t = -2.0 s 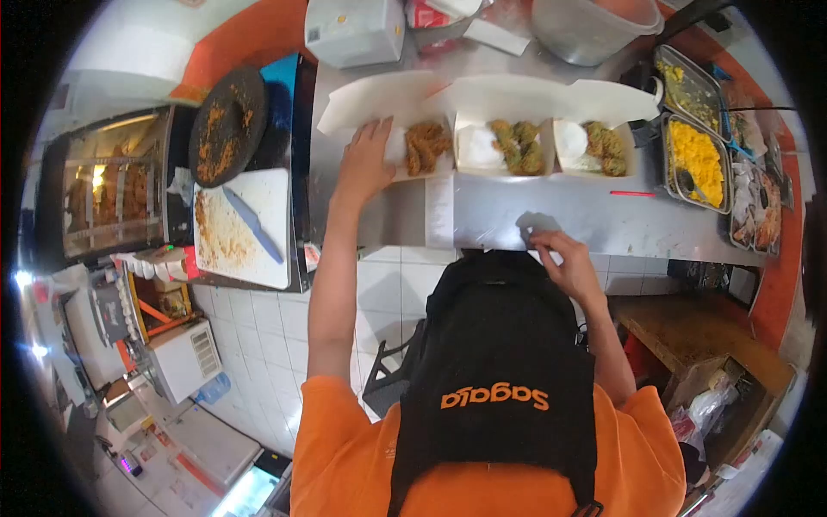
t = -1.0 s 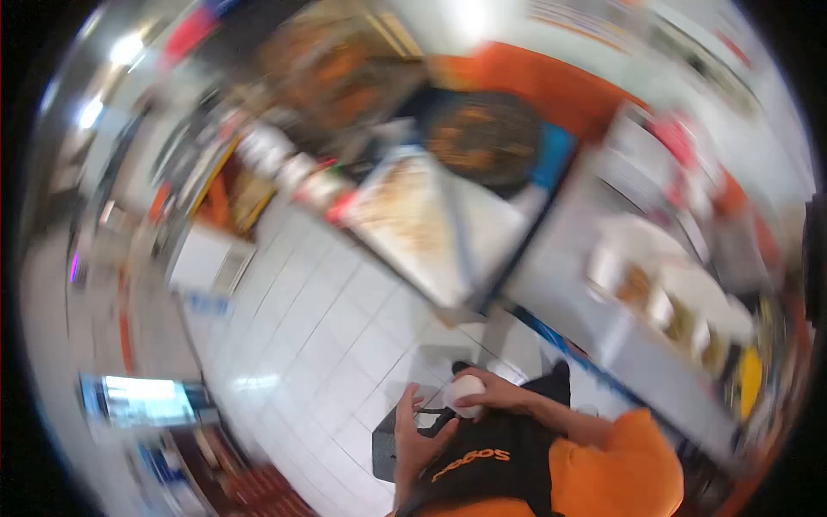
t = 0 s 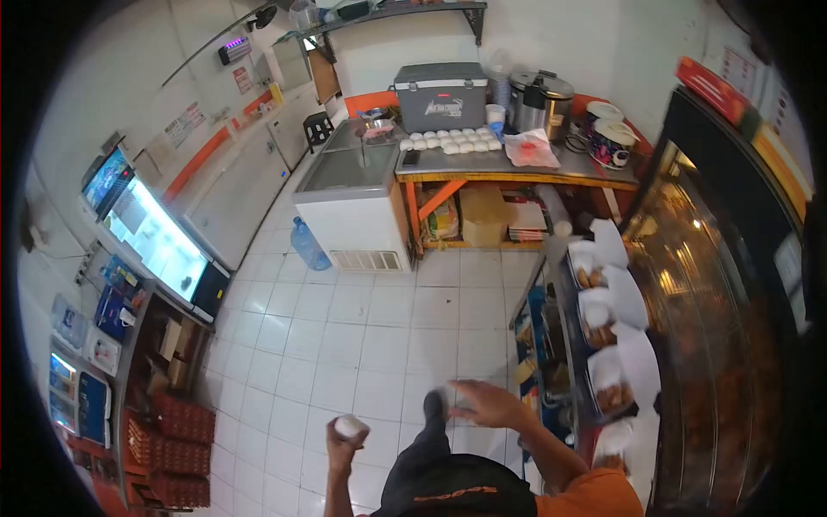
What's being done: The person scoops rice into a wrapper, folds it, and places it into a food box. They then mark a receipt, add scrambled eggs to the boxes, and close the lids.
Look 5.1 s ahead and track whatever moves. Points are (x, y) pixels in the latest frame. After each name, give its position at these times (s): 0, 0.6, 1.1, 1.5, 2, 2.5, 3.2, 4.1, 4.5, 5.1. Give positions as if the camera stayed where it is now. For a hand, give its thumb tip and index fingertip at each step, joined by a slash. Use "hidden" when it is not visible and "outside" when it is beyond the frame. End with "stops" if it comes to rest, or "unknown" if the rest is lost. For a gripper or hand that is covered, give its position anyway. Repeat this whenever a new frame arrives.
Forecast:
white wrapped rice ball: (348, 427) (414, 171) (437, 151) stops
red plastic rice mold cup: (527, 146) (527, 146) (527, 146) (531, 148) (545, 134) (579, 137) (593, 139) (596, 146) (597, 143) (594, 136)
white rice paddle: hidden (622, 129) (622, 129) (622, 129) (602, 118) (642, 101) (608, 113) (597, 126) (605, 136) (603, 132)
white lid of floral rice cooker: (615, 132) (615, 132) (615, 132) (615, 132) (613, 125) (633, 115) stops
left hand: (367, 432)/(345, 419) (420, 176)/(410, 162) (443, 153)/(432, 141) (538, 146)/(535, 132) (560, 131)/(543, 115) (591, 131)/(576, 121) (597, 134)/(592, 125) (598, 140)/(597, 133) (600, 137)/(597, 130) (597, 129)/(593, 122)
right hand: (451, 413)/(452, 381) (529, 250)/(538, 250) (578, 122)/(578, 118) (629, 135)/(628, 130) (608, 122)/(609, 119) (639, 99)/(638, 106) (612, 118)/(613, 117) (602, 129)/(599, 130) (609, 139)/(610, 140) (610, 134)/(602, 134)

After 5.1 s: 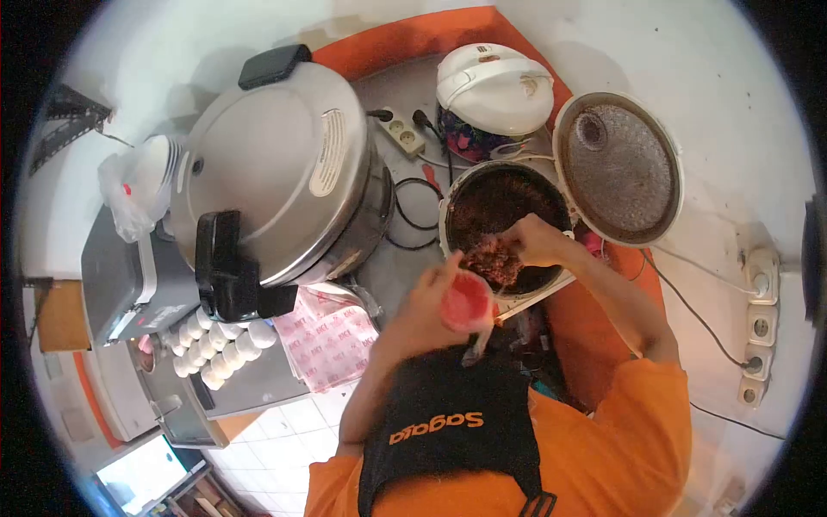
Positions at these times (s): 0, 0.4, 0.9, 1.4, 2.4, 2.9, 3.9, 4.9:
red plastic rice mold cup: (467, 301) (515, 224) (459, 277) (453, 281) (506, 234) (502, 230) (429, 319) (317, 376)
white rice paddle: (495, 257) (523, 205) (498, 192) (489, 243) (534, 225) (555, 225) (678, 182) (477, 276)
white lid of floral rice cooker: (618, 168) (618, 168) (618, 168) (618, 168) (618, 168) (618, 168) (613, 168) (505, 232)
molded portion of brown rice: (492, 261) (509, 218) (450, 276) (448, 280) (499, 230) (496, 226) (429, 319) (308, 381)
left hand: (474, 325)/(461, 263) (525, 247)/(493, 176) (465, 306)/(455, 249) (469, 306)/(449, 260) (527, 261)/(513, 201) (521, 267)/(516, 197) (462, 334)/(402, 296) (323, 394)/(275, 362)
right hand: (519, 250)/(494, 240) (542, 235)/(526, 209) (528, 209)/(508, 186) (503, 254)/(497, 245) (541, 275)/(535, 240) (559, 257)/(554, 228) (661, 201)/(693, 170) (385, 345)/(378, 329)

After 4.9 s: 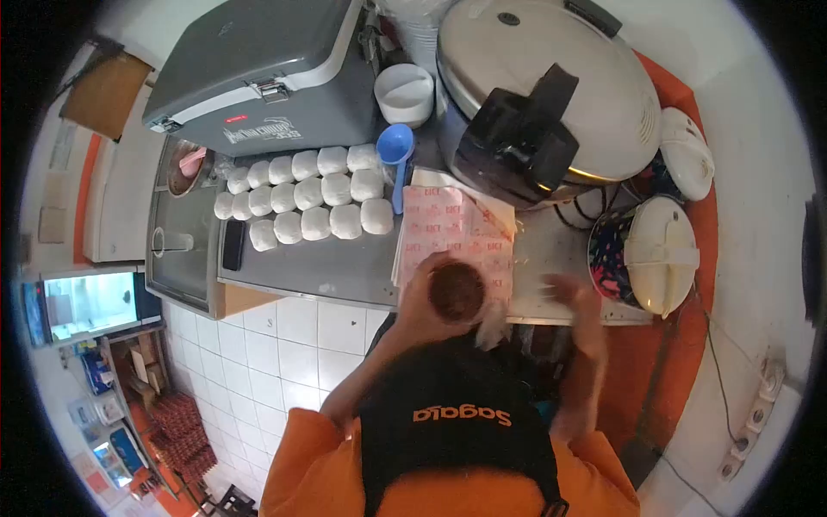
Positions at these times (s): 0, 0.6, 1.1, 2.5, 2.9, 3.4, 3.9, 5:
red plastic rice mold cup: (456, 291) (445, 264) (554, 267) (554, 264) (554, 264) (554, 264) (554, 264) hidden
molded portion of brown rice: (456, 291) (448, 274) (442, 261) (442, 261) (441, 261) hidden hidden hidden
pink printed rice wrapper: (456, 246) (456, 246) (454, 255) (451, 258) (443, 248) (443, 280) (442, 262) outside
left hand: (478, 312)/(445, 252) (415, 313)/(419, 283) (412, 315)/(419, 305) (437, 304)/(446, 277) (444, 269)/(435, 243) (413, 295)/(423, 286) (418, 269)/(421, 261) outside/(312, 514)
right hand: (580, 290)/(551, 274) (432, 275)/(441, 245) (516, 276)/(533, 253) (486, 288)/(490, 278) (466, 270)/(462, 248) (475, 292)/(466, 276) (466, 273)/(463, 270) outside

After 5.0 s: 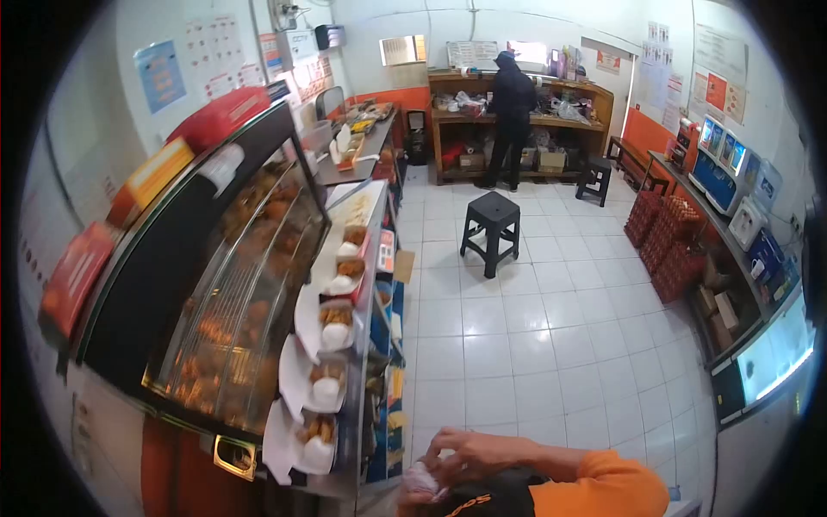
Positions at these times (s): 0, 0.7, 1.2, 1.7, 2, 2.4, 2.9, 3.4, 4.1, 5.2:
pink printed rice wrapper: (420, 485) (452, 230) (447, 166) (382, 140) (345, 140) (342, 153) (346, 161) stops
red pen: hidden hidden hidden (369, 137) (369, 137) (369, 137) (369, 137) (377, 129) (373, 146) (369, 153)
left hand: (442, 477)/(443, 464) (466, 238)/(450, 221) (453, 164)/(447, 162) (383, 140)/(374, 142) (349, 140)/(339, 143) (344, 153)/(337, 155) (346, 146)/(343, 148) (371, 151)/(366, 151) (368, 157)/(365, 157) (369, 155)/(361, 155)
right hand: (450, 483)/(441, 484) (453, 241)/(456, 214) (445, 168)/(448, 161) (400, 129)/(394, 125) (411, 129)/(412, 130) (399, 123)/(399, 123) (372, 128)/(369, 129) (374, 134)/(372, 133) (369, 149)/(368, 149) (363, 155)/(363, 155)

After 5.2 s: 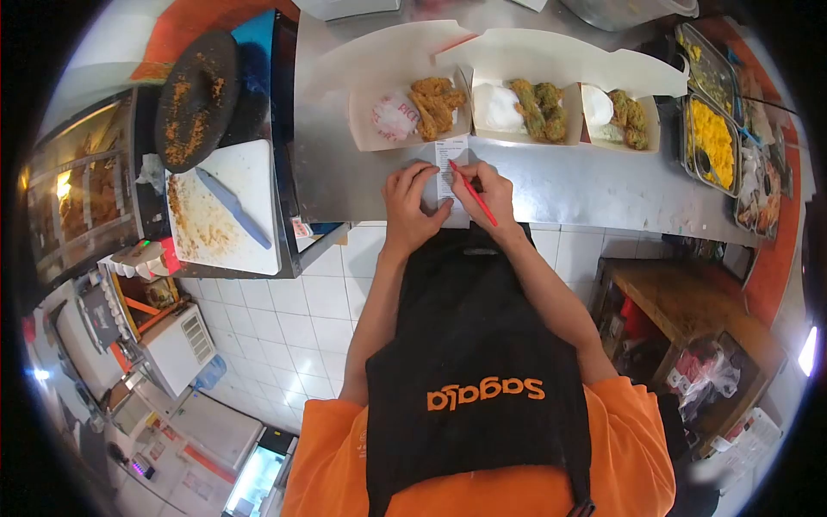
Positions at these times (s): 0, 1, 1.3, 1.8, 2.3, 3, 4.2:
red pen: (473, 194) (473, 196) (471, 194) (482, 195) (472, 200) (580, 209) (620, 177)
left hand: (447, 203)/(438, 170) (445, 204)/(435, 170) (445, 204)/(436, 170) (446, 203)/(436, 170) (445, 203)/(436, 169) (448, 203)/(438, 171) (464, 347)/(459, 344)
right hand: (455, 175)/(462, 170) (452, 178)/(461, 173) (451, 176)/(460, 172) (462, 173)/(470, 169) (450, 183)/(458, 175) (581, 190)/(586, 173) outside

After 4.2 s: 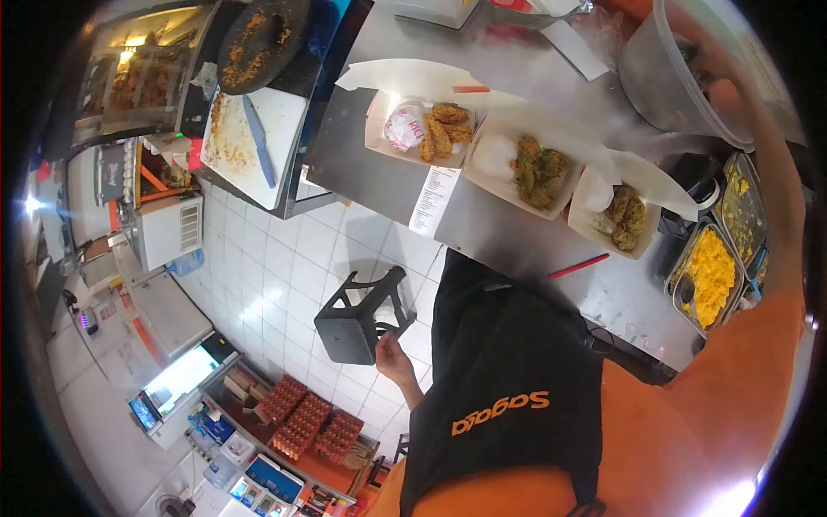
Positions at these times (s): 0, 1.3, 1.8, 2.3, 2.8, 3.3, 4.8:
clear sachet of green sauce: hidden (523, 303) (506, 238) (487, 178) stops
clear sachet of green sauce: hidden (485, 288) (460, 255) (392, 254) (363, 222) (373, 205) (523, 146)
left hand: (391, 338)/(389, 334) (501, 298)/(504, 289) (478, 268)/(468, 251) (370, 238)/(371, 220) (330, 208)/(340, 204) (329, 191)/(336, 181) (651, 315)/(662, 293)
right hand: (704, 55)/(701, 46) (553, 324)/(543, 312) (538, 284)/(548, 252) (508, 196)/(510, 176) (494, 191)/(498, 185) (371, 215)/(367, 205) (694, 319)/(697, 316)

